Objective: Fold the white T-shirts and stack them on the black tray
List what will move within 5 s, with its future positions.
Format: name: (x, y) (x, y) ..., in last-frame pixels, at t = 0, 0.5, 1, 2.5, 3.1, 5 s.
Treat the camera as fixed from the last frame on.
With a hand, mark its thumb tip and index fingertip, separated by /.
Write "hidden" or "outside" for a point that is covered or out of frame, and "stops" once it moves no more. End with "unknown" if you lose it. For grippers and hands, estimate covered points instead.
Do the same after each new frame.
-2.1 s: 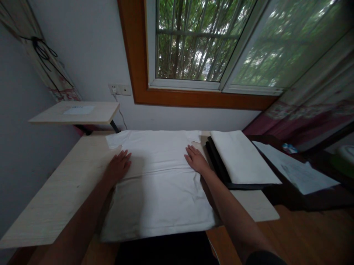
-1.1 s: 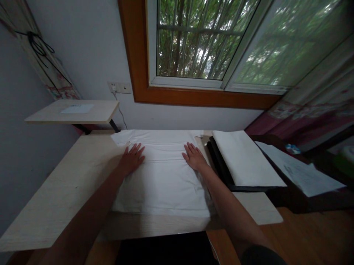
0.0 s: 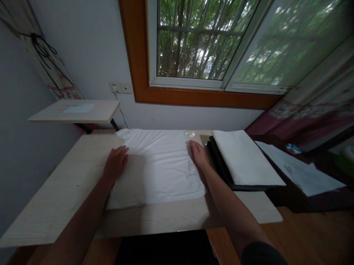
left hand: (127, 156)/(130, 149) (125, 178)/(129, 169) (134, 172)/(136, 162) (129, 189)/(130, 188) (126, 188)/(126, 190) (117, 201)/(112, 208)
right hand: (193, 145)/(189, 141) (193, 173)/(191, 165) (181, 170)/(180, 160) (199, 180)/(197, 179) (203, 177)/(200, 175) (210, 196)/(210, 200)

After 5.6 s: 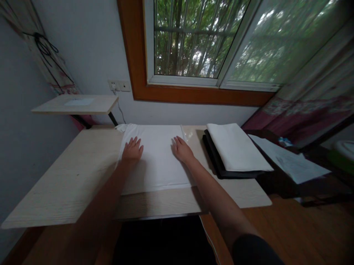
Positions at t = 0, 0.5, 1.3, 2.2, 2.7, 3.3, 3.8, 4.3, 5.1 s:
white T-shirt: (155, 155) (155, 156) (155, 167) (154, 165) (154, 168) (153, 171) (152, 172) (151, 172) (146, 174)
left hand: (141, 147)/(140, 141) (138, 151)/(137, 143) (136, 167)/(135, 156) (140, 147)/(140, 140) (137, 152)/(136, 145) (135, 164)/(134, 153) (132, 168)/(132, 161) (139, 151)/(139, 144) (129, 160)/(129, 151)
right hand: (175, 145)/(174, 139) (181, 150)/(181, 144) (181, 168)/(184, 157) (169, 145)/(172, 139) (175, 149)/(177, 143) (174, 160)/(177, 150) (175, 160)/(177, 151) (165, 152)/(166, 144) (172, 153)/(175, 145)

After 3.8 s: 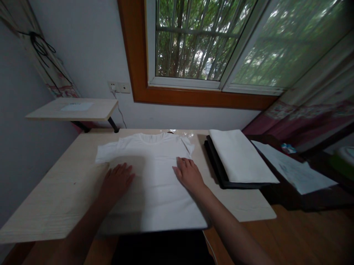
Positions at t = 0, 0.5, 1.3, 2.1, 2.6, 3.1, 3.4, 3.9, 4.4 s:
white T-shirt: (152, 180) (151, 180) (146, 182) stops
left hand: (131, 176)/(132, 168) (139, 158)/(139, 150) (128, 167)/(128, 157) (125, 166)/(126, 156) (124, 166)/(125, 156) (124, 166)/(125, 156) (124, 166)/(125, 156) (125, 157)/(126, 153) (128, 149)/(128, 142)
right hand: (176, 168)/(178, 158) (166, 159)/(166, 150) (173, 160)/(176, 152) (190, 152)/(190, 151) (191, 148)/(194, 148) (185, 155)/(190, 147) (191, 159)/(191, 148) (190, 152)/(192, 146) (188, 148)/(188, 145)

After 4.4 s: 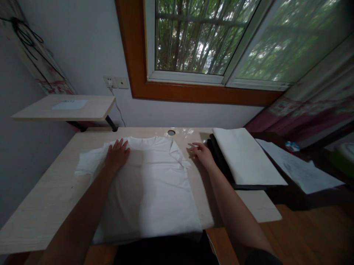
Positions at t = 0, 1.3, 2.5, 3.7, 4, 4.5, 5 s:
right hand: (191, 148)/(191, 144) (193, 144)/(191, 137) (175, 145)/(176, 137) (191, 140)/(191, 135) (173, 145)/(172, 138) (164, 147)/(165, 139) (158, 148)/(159, 140)

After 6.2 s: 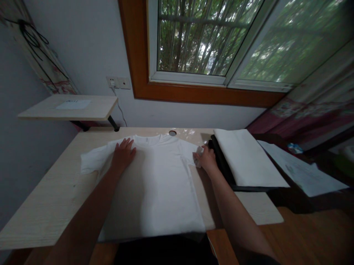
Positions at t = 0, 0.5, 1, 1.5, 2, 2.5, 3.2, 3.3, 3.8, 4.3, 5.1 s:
left hand: (135, 148)/(134, 141) (138, 150)/(142, 148) (179, 165)/(183, 159) (166, 152)/(170, 150) (172, 156)/(174, 148) (161, 153)/(164, 145) (161, 154)/(166, 151) (160, 154)/(165, 151) (158, 154)/(165, 151) (159, 154)/(165, 152) (167, 157)/(169, 148)
right hand: (196, 154)/(202, 147) (200, 151)/(201, 144) (193, 147)/(194, 137) (192, 158)/(190, 153) (188, 166)/(186, 161) (188, 167)/(184, 161) (181, 170)/(178, 166) (179, 169)/(176, 166) (179, 171)/(177, 170) (188, 170)/(183, 166) (168, 153)/(169, 144)

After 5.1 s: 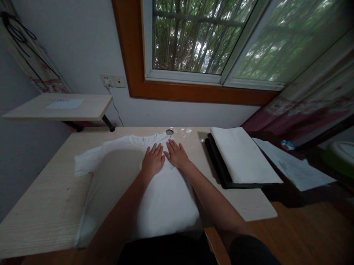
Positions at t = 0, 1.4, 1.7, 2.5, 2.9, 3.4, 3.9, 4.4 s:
white T-shirt: (140, 183) (143, 184) (147, 184) (154, 184) (153, 181) stops
left hand: (164, 157)/(166, 147) (126, 155)/(126, 148) (126, 158)/(124, 150) (136, 153)/(133, 144) (133, 149)/(131, 142) (114, 152)/(114, 143) (94, 152)/(86, 152) (96, 145)/(91, 141)
right hand: (165, 153)/(166, 143) (161, 154)/(165, 145) (164, 156)/(168, 146) (174, 157)/(178, 146) (172, 151)/(175, 142) (172, 152)/(175, 143) unknown

